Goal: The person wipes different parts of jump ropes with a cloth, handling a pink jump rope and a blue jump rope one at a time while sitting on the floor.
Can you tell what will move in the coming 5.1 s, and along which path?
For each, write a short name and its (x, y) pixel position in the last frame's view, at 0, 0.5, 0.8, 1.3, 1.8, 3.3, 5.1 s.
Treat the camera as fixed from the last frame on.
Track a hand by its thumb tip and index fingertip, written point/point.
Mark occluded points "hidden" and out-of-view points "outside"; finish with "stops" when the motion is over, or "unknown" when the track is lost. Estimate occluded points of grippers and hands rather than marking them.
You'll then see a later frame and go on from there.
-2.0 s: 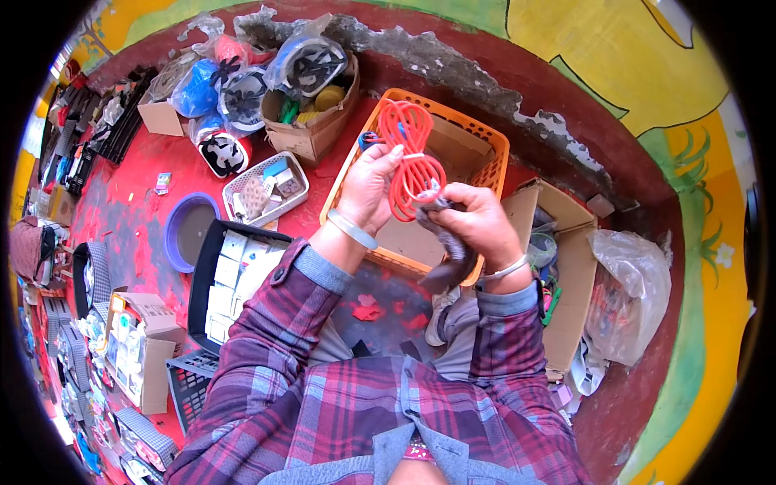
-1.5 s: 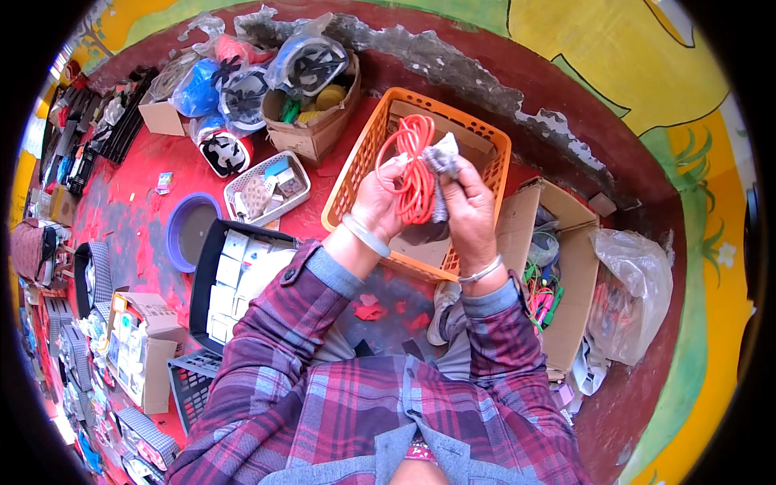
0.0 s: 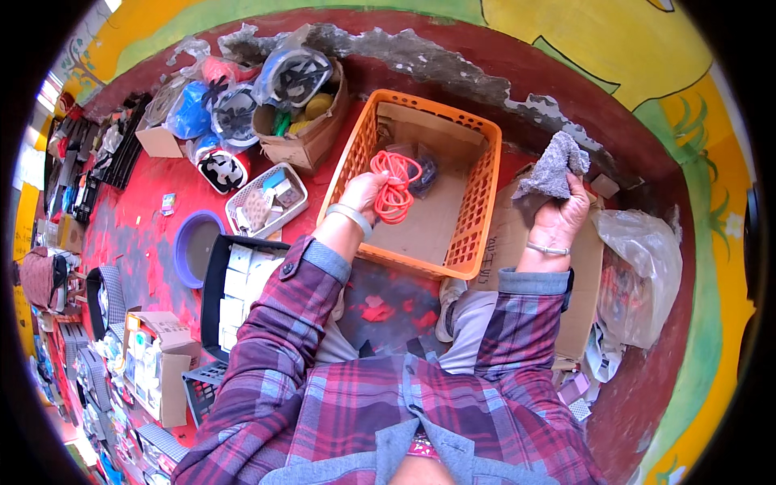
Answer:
red jump rope with blue handles: (394, 184) (453, 174) (445, 188) stops
gray cloth: (549, 173) (549, 178) (548, 179) (622, 344) (545, 349) (520, 319) (538, 309)
left hand: (386, 174)/(395, 174) (449, 157)/(440, 157) (429, 166)/(422, 171) (387, 205)/(395, 205) (412, 226)/(412, 228) (411, 243)/(410, 243) (419, 250)/(419, 248)
right hand: (568, 173)/(570, 151) (568, 175)/(563, 155) (571, 174)/(563, 152) (651, 347)/(647, 327) (560, 330)/(557, 326) (525, 299)/(520, 303) (541, 298)/(535, 301)

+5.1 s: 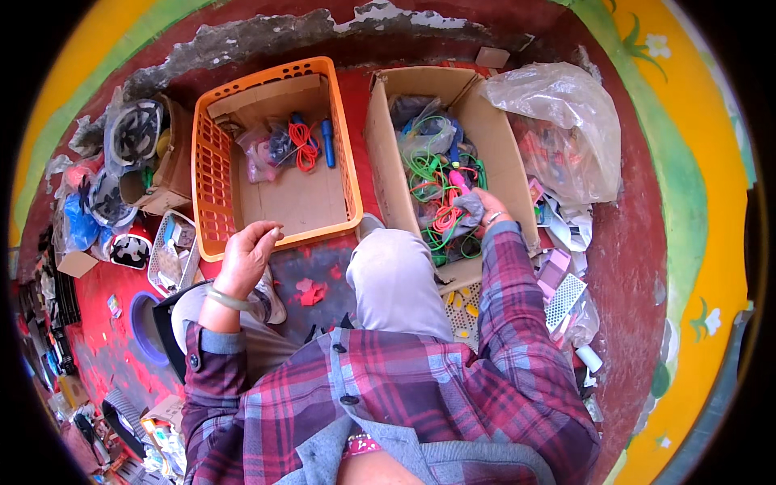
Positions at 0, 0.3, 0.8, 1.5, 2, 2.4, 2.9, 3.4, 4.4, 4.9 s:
gray cloth: (468, 211) (454, 235) (454, 230) (583, 200) (327, 299) (225, 236) (248, 238) (309, 124) (250, 212) (248, 212)
pink jump rope: (452, 200) (459, 202) (465, 200) (615, 154) (335, 83) (190, 144) (210, 159) (213, 179) (216, 185) (220, 184)
left hand: (275, 232)/(279, 227) (275, 236)/(278, 230) (272, 234)/(274, 231) (276, 229)/(276, 223) (220, 214)/(246, 188) (131, 208)/(111, 206) (194, 168)/(195, 153) (186, 198)/(194, 171) (196, 204)/(201, 183) (212, 221)/(208, 177)
right hand: (465, 198)/(461, 204) (455, 219)/(452, 223) (459, 214)/(457, 216) (597, 195)/(615, 188) (315, 206)/(292, 162) (196, 202)/(190, 174) (227, 217)/(222, 169) (324, 69)/(294, 83) (224, 174)/(222, 166) (226, 186)/(228, 175)

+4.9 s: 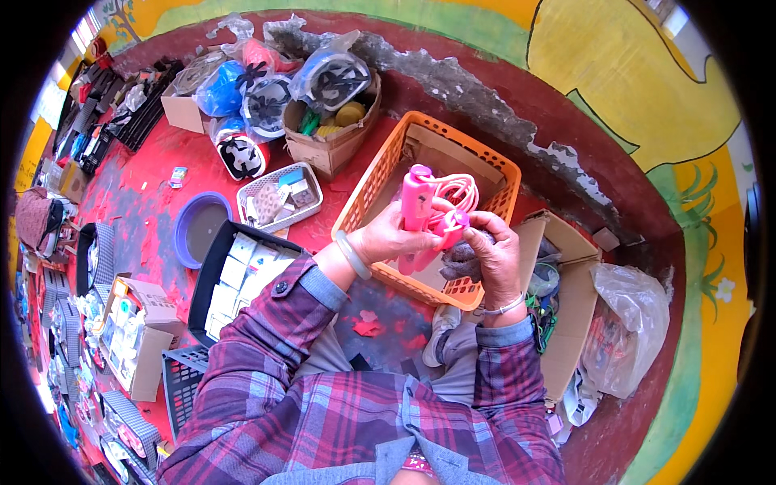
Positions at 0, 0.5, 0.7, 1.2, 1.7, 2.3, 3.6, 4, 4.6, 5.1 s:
gray cloth: (461, 259) (499, 269) (478, 292) (476, 281) (491, 273) (474, 285) (529, 228) (520, 235) (473, 234) (429, 246)
pink jump rope: (433, 212) (443, 248) (441, 291) (438, 292) (435, 264) (431, 289) (429, 250) (423, 224) (418, 209) (411, 213)
left hand: (441, 244)/(453, 210) (427, 279)/(460, 239) (408, 318)/(432, 307) (408, 317)/(440, 303) (425, 295)/(438, 283) (406, 316)/(423, 306) (442, 260)/(447, 253) (431, 212)/(446, 204) (425, 207)/(427, 197) (425, 209)/(431, 209)
right hand: (463, 230)/(462, 220) (496, 245)/(492, 224) (466, 277)/(452, 256) (452, 256)/(444, 251) (477, 268)/(476, 218) (465, 271)/(455, 259) (560, 208)/(551, 192) (542, 214)/(528, 204) (495, 217)/(477, 204) (432, 247)/(435, 212)

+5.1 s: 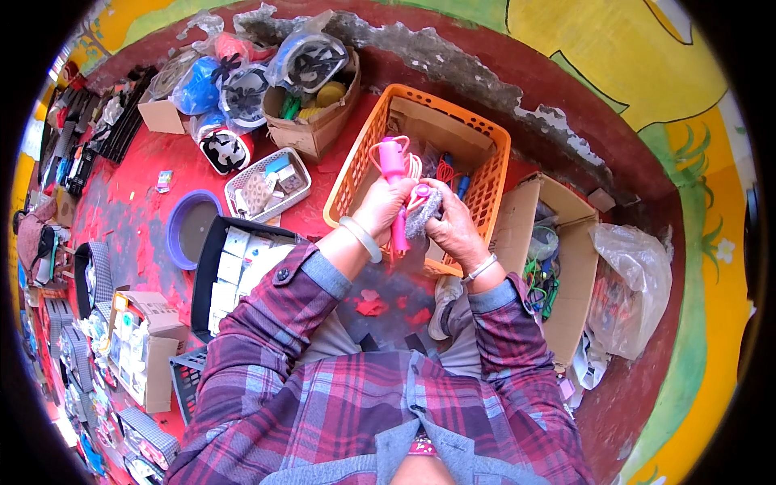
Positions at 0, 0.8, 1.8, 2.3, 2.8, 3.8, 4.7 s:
gray cloth: (423, 216) (459, 197) (438, 206) (448, 201) (422, 225) (442, 212) (440, 164)
pink jump rope: (401, 184) (420, 204) (422, 217) (421, 219) (405, 223) (412, 200) (402, 205)
left hand: (416, 179)/(422, 179) (415, 184)/(419, 183) (435, 215)/(438, 200) (426, 189)/(432, 198) (430, 202)/(434, 199) (408, 170)/(418, 175) (405, 156)/(419, 155)
right hand: (427, 217)/(426, 181) (447, 204)/(461, 173) (433, 219)/(438, 173) (450, 216)/(455, 163) (427, 219)/(435, 165) (446, 208)/(460, 175) (436, 199)/(451, 156)

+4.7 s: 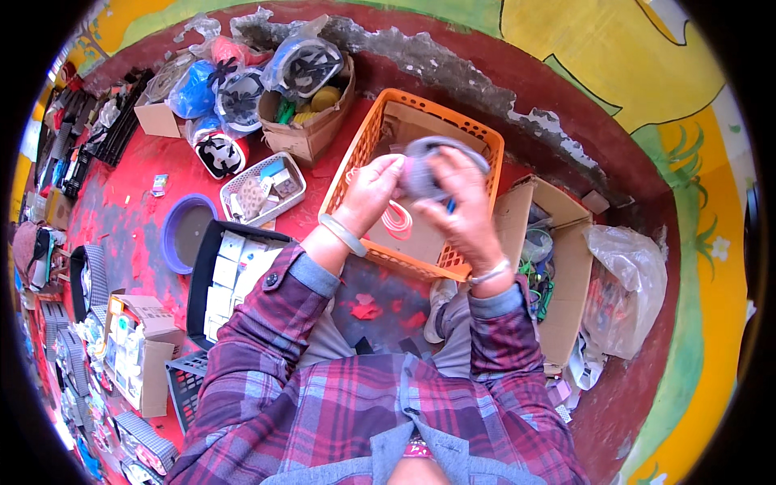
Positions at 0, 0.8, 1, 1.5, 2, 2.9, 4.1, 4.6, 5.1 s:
gray cloth: (434, 167) (446, 212) (453, 213) (410, 229) (474, 176) (469, 182) (438, 206) (425, 214) (427, 220)
pink jump rope: (396, 209) (410, 207) (403, 194) (383, 170) (417, 185) (425, 201) (413, 192) (401, 202) (385, 209)
left hand: (399, 159)/(414, 159) (407, 172)/(417, 170) (393, 156)/(402, 156) (402, 159)/(411, 165) (429, 198)/(424, 183) (432, 215)/(425, 195) (424, 193)/(423, 182) (418, 187)/(415, 182) (418, 172)/(416, 172)
right hand: (430, 201)/(445, 159) (440, 211)/(454, 198) (444, 211)/(458, 198) (417, 201)/(411, 207) (528, 179)/(485, 149) (497, 169)/(472, 156) (449, 176)/(427, 166) (423, 193)/(423, 198) (427, 199)/(416, 208)

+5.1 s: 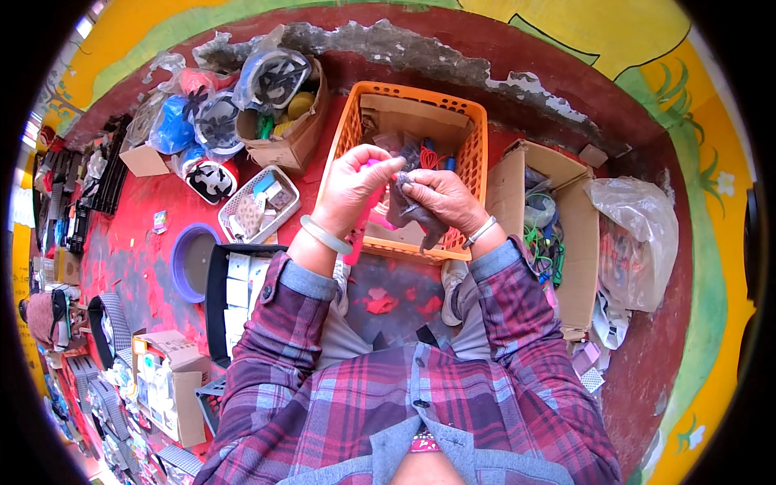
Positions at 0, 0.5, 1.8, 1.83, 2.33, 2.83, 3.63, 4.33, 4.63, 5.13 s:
gray cloth: (412, 206) (407, 215) (439, 189) (438, 188) (457, 174) (485, 164) (426, 185) (518, 148) (430, 149) (443, 165)
pink jump rope: (367, 204) (368, 205) (414, 170) (414, 172) (395, 164) (372, 153) (437, 151) (406, 168) (423, 190) (430, 219)
left hand: (392, 160)/(391, 160) (392, 163)/(394, 166) (419, 174)/(422, 162) (429, 181)/(431, 164) (398, 157)/(406, 155) (375, 150)/(381, 139) (429, 199)/(429, 189) (395, 161)/(413, 175) (420, 178)/(433, 196) (450, 199)/(449, 211)
right hand: (407, 185)/(399, 197) (404, 197)/(399, 202) (451, 146)/(437, 142) (450, 145)/(436, 141) (468, 147)/(453, 150) (521, 133)/(496, 123) (440, 144)/(438, 144) (521, 131)/(515, 124) (476, 135)/(444, 132) (455, 134)/(444, 149)

